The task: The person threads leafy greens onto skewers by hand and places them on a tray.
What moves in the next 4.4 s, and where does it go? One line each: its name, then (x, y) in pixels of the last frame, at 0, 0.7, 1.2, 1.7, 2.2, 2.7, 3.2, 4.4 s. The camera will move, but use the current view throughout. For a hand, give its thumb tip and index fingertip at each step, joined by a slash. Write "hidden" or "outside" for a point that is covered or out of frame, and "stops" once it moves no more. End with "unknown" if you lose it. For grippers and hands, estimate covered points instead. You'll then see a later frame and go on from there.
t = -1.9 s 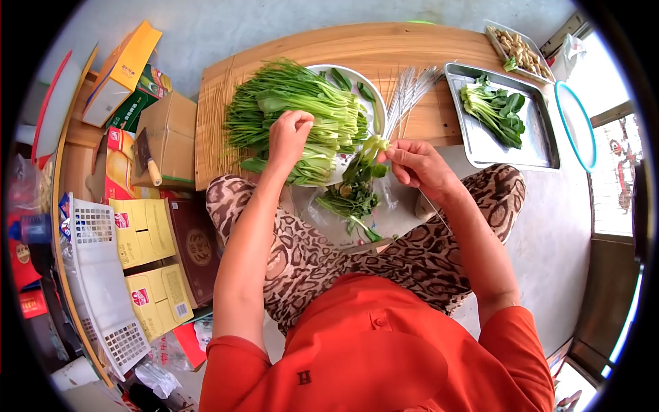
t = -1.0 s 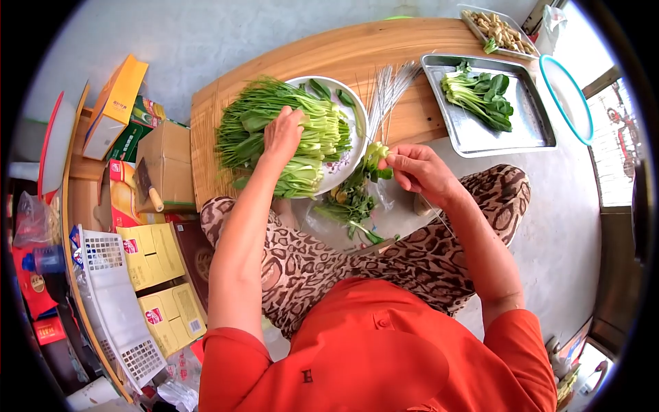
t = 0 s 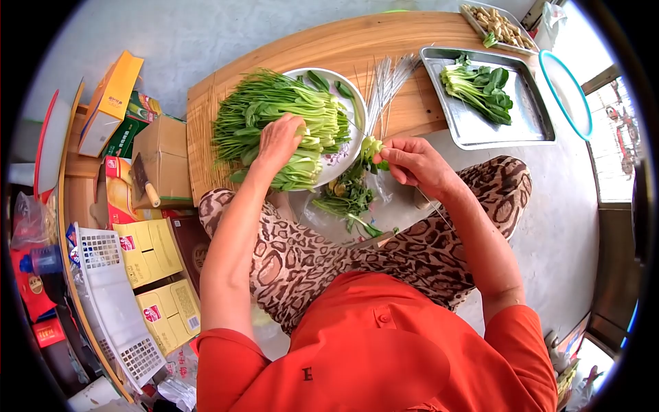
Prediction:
metal skewer with leafy greens: (372, 150) (361, 155) (355, 153) (347, 158) (311, 173) (271, 173) (264, 176) (262, 176)
small bunch of bok choy leaves: (278, 133) (287, 138) (281, 135) (208, 144) (248, 165) (240, 173) (241, 177) (243, 178)
left hand: (299, 135)/(301, 124) (305, 140)/(307, 129) (297, 140)/(297, 129) (186, 115)/(189, 106) (228, 138)/(231, 129) (227, 144)/(235, 140) (234, 149)/(241, 146) (237, 156)/(244, 146)
right hand: (383, 149)/(377, 164) (373, 154)/(368, 168) (366, 153)/(361, 167) (358, 152)/(352, 165) (330, 168)/(324, 181) (282, 173)/(278, 188) (273, 175)/(272, 191) (271, 176)/(270, 190)

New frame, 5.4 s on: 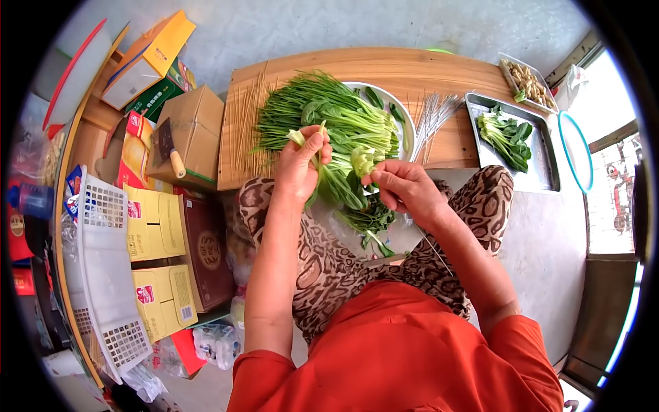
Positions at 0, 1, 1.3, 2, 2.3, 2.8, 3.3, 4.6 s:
metal skewer with leafy greens: (362, 165) (351, 168) (352, 162) (367, 178) (395, 171) (394, 176) (386, 159) (353, 154)
small bunch of bok choy leaves: (320, 165) (322, 164) (325, 170) (295, 158) (310, 153) (314, 158) (310, 163) (320, 163)
left hand: (318, 134)/(321, 130) (319, 137)/(326, 134) (334, 147)/(339, 145) (262, 133)/(282, 128) (292, 130)/(309, 131) (303, 132)/(306, 129) (305, 132)/(310, 119) (337, 144)/(345, 132)
right hand: (377, 170)/(368, 184) (363, 170)/(355, 185) (363, 167)/(356, 180) (389, 183)/(377, 194) (415, 178)/(402, 188) (416, 178)/(404, 187) (403, 166)/(391, 177) (370, 159)/(361, 171)

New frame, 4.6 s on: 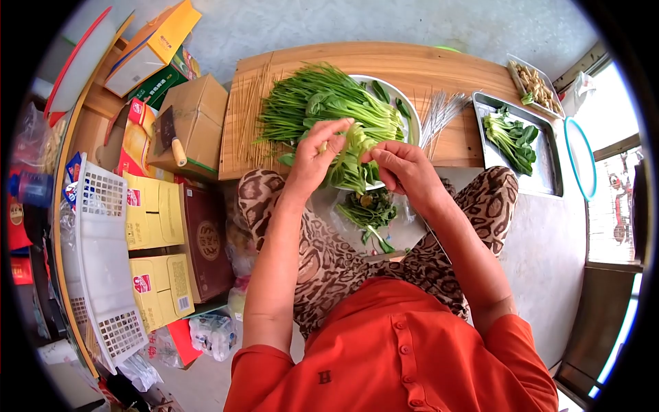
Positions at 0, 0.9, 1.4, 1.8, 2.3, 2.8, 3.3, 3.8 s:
metal skewer with leafy greens: (358, 147) (361, 165) (361, 161) (361, 156) (364, 173) (375, 183) (446, 169) (461, 166)
small bunch of bok choy leaves: (324, 154) (332, 151) (339, 151) (344, 153) hidden hidden hidden hidden
left hand: (343, 136)/(351, 125) (338, 132)/(348, 121) (343, 136)/(352, 128) (346, 136)/(353, 129) (363, 157)/(371, 152) (378, 174)/(386, 171) (343, 144)/(346, 144) (351, 162)/(350, 158)
right hand: (376, 153)/(366, 165) (381, 171)/(369, 184) (376, 165)/(365, 178) (376, 162)/(364, 175) (394, 167)/(381, 181) (397, 177)/(390, 190) (472, 173)/(464, 178) (482, 168)/(473, 171)

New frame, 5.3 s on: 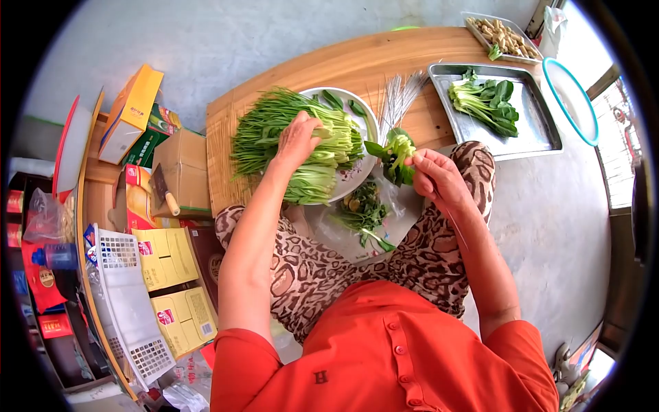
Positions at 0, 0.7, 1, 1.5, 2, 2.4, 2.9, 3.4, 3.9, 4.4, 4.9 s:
metal skewer with leafy greens: hidden (397, 160) (394, 161) (389, 164) (387, 163) (384, 165) (313, 173) (274, 184) (284, 180) (292, 177) (301, 187)
handful of long-stemmed bok choy leaves: (306, 126) (283, 126) (263, 126) (242, 138) (273, 149) (244, 144) (278, 171) (271, 178) (273, 180) (274, 191) (284, 188)
left hand: (318, 138)/(317, 126) (303, 128)/(298, 122) (270, 99)/(272, 105) (251, 100)/(250, 100) (297, 145)/(294, 130) (261, 129)/(258, 119) (248, 147)/(262, 138) (242, 158)/(257, 148) (244, 160)/(259, 152) (259, 164)/(273, 150) (271, 160)/(286, 153)

